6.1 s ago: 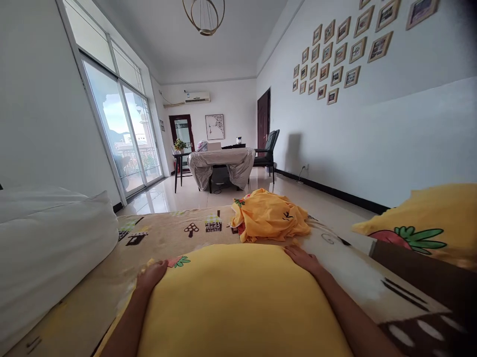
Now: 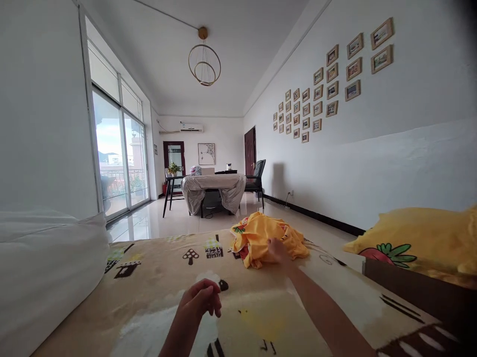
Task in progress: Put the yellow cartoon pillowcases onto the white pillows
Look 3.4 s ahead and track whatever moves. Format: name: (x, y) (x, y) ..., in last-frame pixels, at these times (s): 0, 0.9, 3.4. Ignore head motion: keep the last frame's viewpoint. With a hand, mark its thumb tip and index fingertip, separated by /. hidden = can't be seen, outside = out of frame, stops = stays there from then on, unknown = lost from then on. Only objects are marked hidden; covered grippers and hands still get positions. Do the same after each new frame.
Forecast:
yellow carrot-print pillowcase: (270, 240) (279, 302) hidden
left hand: (215, 285)/(218, 293) (218, 310)/(222, 308) unknown
right hand: (264, 233)/(265, 234) (242, 344)/(233, 329) unknown

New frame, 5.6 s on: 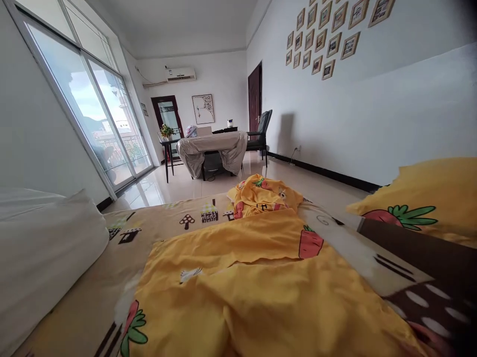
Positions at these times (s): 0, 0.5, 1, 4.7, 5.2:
yellow carrot-print pillowcase: hidden (249, 306) (252, 329) (246, 291) (246, 291)

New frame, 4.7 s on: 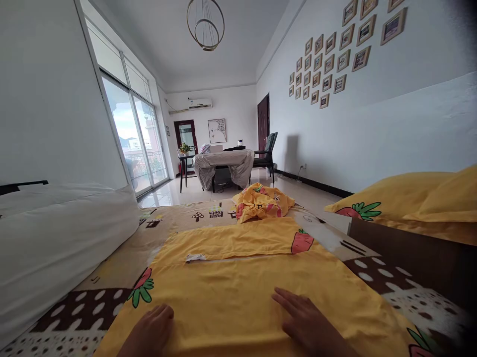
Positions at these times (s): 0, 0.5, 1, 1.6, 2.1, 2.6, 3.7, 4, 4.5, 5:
left hand: (168, 319)/(172, 326) (194, 311)/(201, 291) unknown
right hand: (281, 324)/(272, 303) (261, 307)/(253, 283) (306, 274)/(303, 259) (230, 239)/(230, 235) (277, 229)/(278, 222) (225, 238)/(221, 231) unknown

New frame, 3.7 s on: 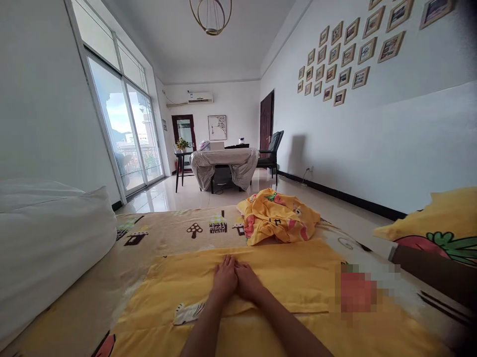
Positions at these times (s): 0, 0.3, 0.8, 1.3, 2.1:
left hand: (229, 270)/(231, 256) (220, 266)/(218, 253) (162, 274)/(160, 261) (211, 270)/(214, 254) (159, 280)/(168, 266)

